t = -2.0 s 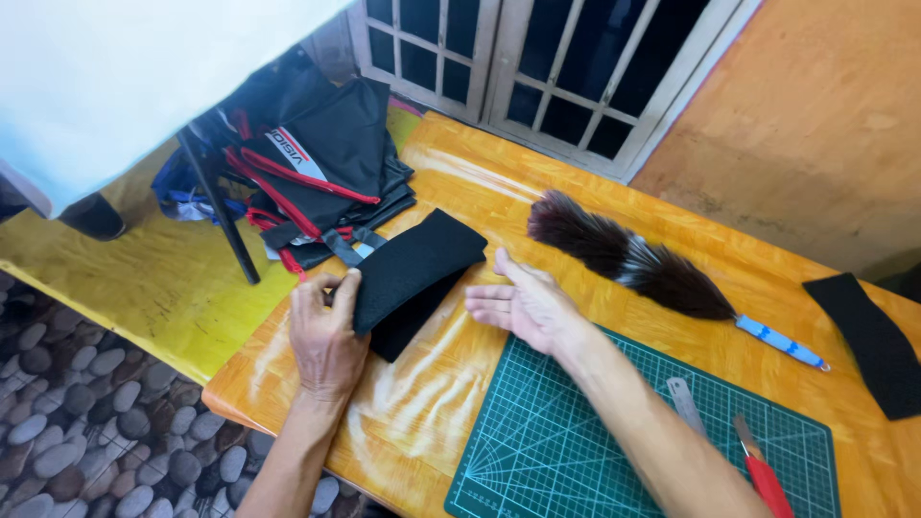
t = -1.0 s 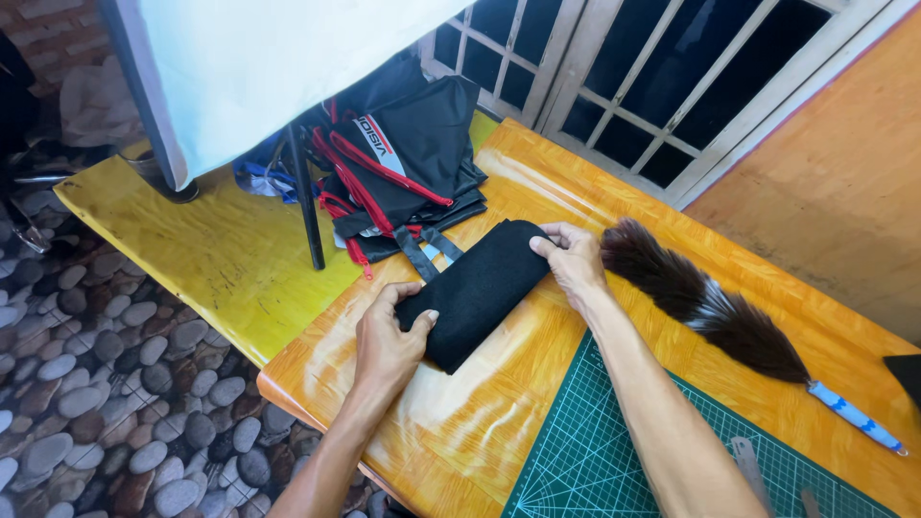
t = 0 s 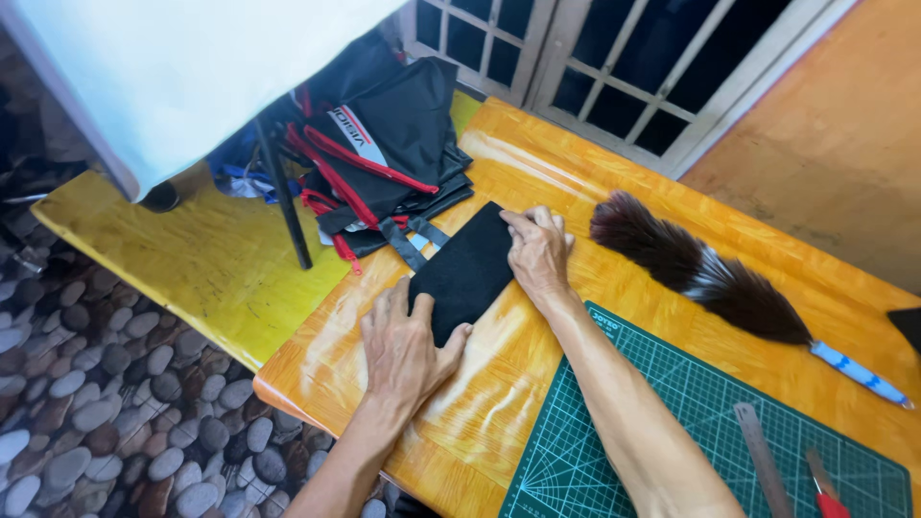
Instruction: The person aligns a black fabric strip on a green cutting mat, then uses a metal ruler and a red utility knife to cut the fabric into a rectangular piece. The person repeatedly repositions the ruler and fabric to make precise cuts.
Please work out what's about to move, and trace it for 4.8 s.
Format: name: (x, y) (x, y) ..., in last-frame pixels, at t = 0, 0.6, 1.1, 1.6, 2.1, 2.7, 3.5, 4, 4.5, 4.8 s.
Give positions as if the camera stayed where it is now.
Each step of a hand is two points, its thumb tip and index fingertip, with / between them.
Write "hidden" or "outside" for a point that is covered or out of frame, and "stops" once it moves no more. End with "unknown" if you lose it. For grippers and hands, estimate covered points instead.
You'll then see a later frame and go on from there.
folded black fabric piece: (466, 269) (480, 284) (527, 321) stops
metal ruler: (763, 460) (763, 460) (763, 460) (763, 460) (763, 460) (763, 460) outside outside (767, 408) (752, 401)
red utility knife: (826, 494) (826, 494) (826, 494) outside (824, 515) outside outside outside (794, 461) (810, 429)
left hand: (465, 329)/(430, 306) (490, 342)/(439, 288) (631, 447)/(607, 449) outside outside outside outside outside outside outside
right hand: (512, 228)/(501, 219) (573, 347)/(581, 317) outside outside outside outside outside outside (849, 508)/(855, 498) (813, 468)/(832, 457)

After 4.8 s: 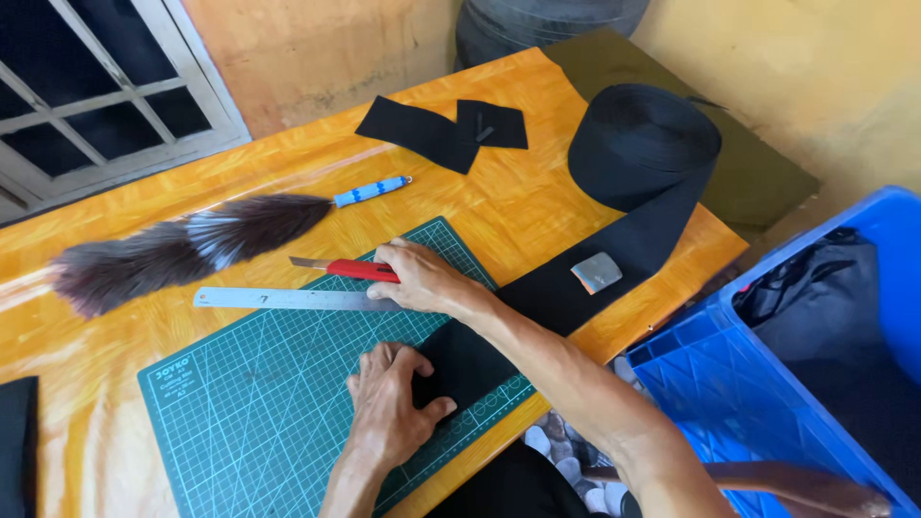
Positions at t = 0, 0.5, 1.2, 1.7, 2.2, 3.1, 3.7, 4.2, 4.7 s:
black fabric strip with its roll: (540, 302) (530, 320) (494, 354) (479, 369) (476, 357) (391, 416) (423, 394) (343, 458) (369, 430)
metal ruler: (299, 299) (318, 307) stops
red utility knife: (355, 269) (382, 284) stops
small gray and orange block: (596, 272) (596, 272) (596, 272) (554, 314) (584, 278) (551, 304) (558, 289) (571, 293) (571, 293)
left hand: (451, 406)/(428, 374) (437, 382)/(428, 380) (370, 448)/(353, 445) (348, 465)/(332, 463) (329, 464)/(311, 459) (257, 495)/(262, 476) outside/(230, 512) outside outside/(201, 515)
right hand: (370, 294)/(378, 271) (576, 218)/(595, 199) (595, 165)/(624, 143) (518, 342)/(550, 297) (567, 289)/(586, 253) (548, 310)/(568, 270) (550, 295)/(572, 259) (473, 371)/(481, 317) (367, 485)/(336, 423)

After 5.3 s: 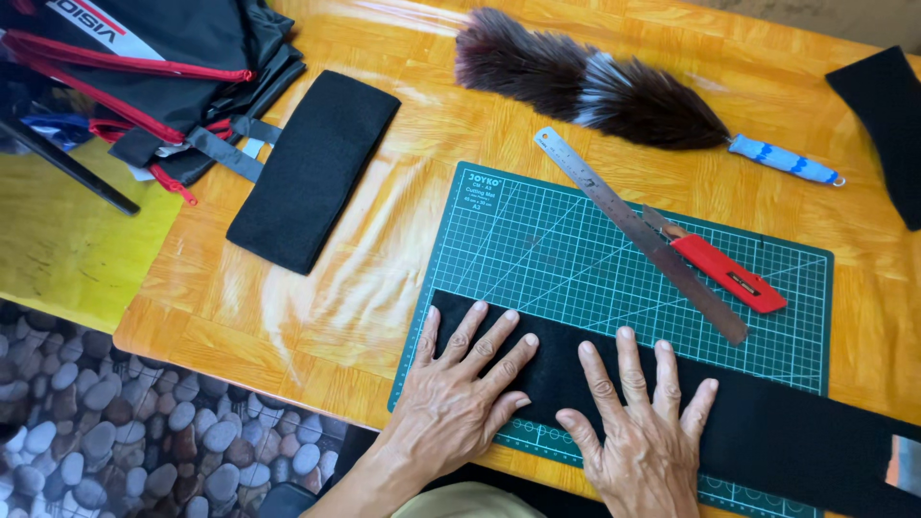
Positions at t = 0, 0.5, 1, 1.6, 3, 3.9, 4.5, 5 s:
black fabric strip with its roll: (648, 403) (703, 405) (651, 386) (611, 381) (622, 373) (584, 365) (550, 359) (534, 358)
left hand: (528, 398)/(537, 341) (518, 395)/(529, 340) (502, 384)/(507, 339) (446, 364)/(454, 335) (449, 361)/(453, 323) (432, 347)/(441, 320) (419, 350)/(427, 318) (407, 349)/(421, 321)
right hand: (556, 417)/(583, 347) (569, 417)/(599, 345) (609, 404)/(656, 346) (633, 423)/(672, 362) (601, 418)/(654, 358) (533, 415)/(565, 348) (544, 426)/(571, 353) (543, 422)/(569, 350)

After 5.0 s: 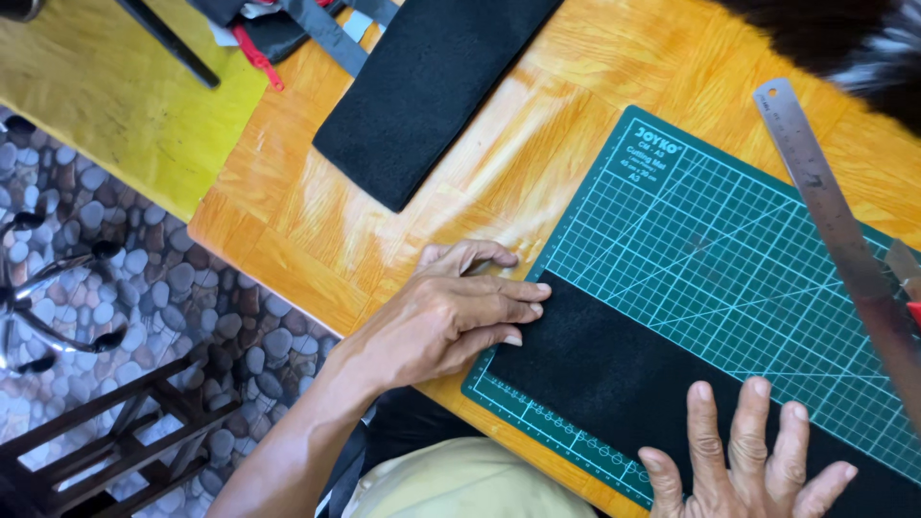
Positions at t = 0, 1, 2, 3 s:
black fabric strip with its roll: (669, 396) (797, 476) (749, 444) (705, 422)
left hand: (519, 345)/(540, 312) (532, 370)/(557, 318) (544, 360)/(558, 314) (554, 350)/(544, 316)
right hand: (644, 454)/(704, 384) (537, 403)/(604, 329) (706, 477)/(813, 432) (717, 472)/(822, 428)

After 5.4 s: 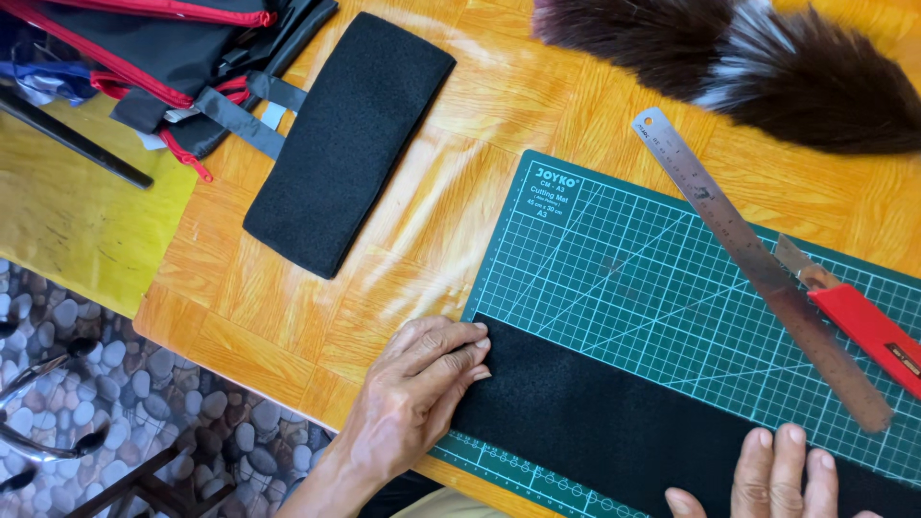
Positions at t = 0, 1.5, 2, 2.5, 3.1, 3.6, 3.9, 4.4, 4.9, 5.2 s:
black fabric strip with its roll: (655, 439) (736, 472) (680, 454) (654, 458) (691, 493) (673, 480) (666, 467) (675, 465) (650, 455) (662, 455)
left hand: (486, 372)/(490, 349) (493, 369)/(495, 349) (490, 380)/(497, 356) (468, 410)/(480, 366) (471, 419)/(482, 369) (466, 408)/(477, 360) (468, 403)/(478, 355) (473, 396)/(483, 354) (421, 341)/(444, 326) (476, 413)/(493, 373)
right hand: (678, 492)/(765, 430) (681, 490)/(771, 432) (679, 495)/(768, 431) (681, 479)/(770, 428) outside/(729, 434) (484, 446)/(523, 365) (484, 440)/(524, 363) (483, 419)/(524, 341) (481, 412)/(519, 337) (482, 410)/(522, 338)

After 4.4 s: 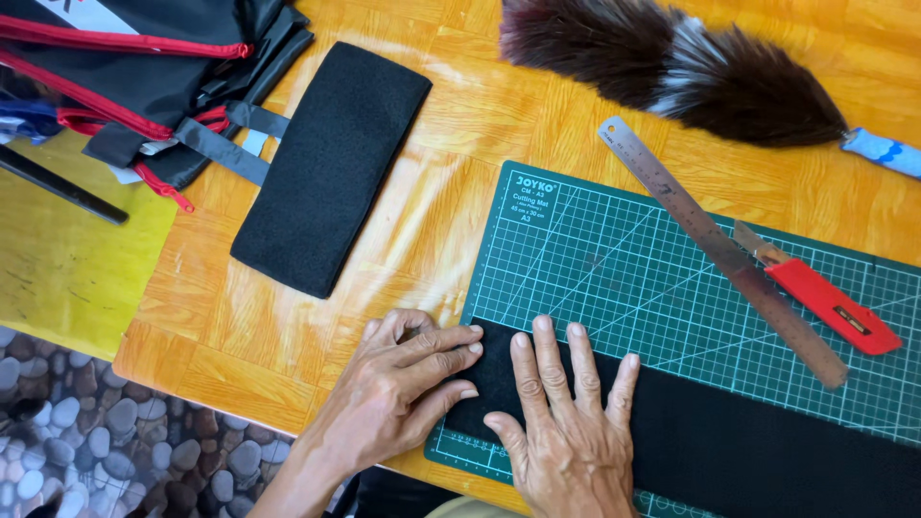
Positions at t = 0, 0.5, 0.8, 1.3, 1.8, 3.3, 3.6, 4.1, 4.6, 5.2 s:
black fabric strip with its roll: (669, 432) (645, 428) (656, 425) (734, 445) (786, 460) (729, 442) (734, 440) (655, 425) (640, 416) (638, 421)
left hand: (475, 391)/(481, 351) (421, 343)/(442, 327) (480, 409)/(492, 368) (500, 390)/(503, 367) (501, 381)/(503, 365) (501, 379)/(500, 360) (501, 379)/(498, 360) (502, 388)/(500, 364) (500, 386)/(496, 357) (474, 409)/(488, 375)
right hand: (484, 416)/(517, 336) (481, 411)/(510, 333) (482, 409)/(514, 334) (488, 415)/(532, 336) (622, 433)/(664, 365) (705, 453)/(748, 392) (707, 452)/(749, 394) (685, 457)/(733, 397) (692, 463)/(741, 400) (699, 450)/(749, 391)

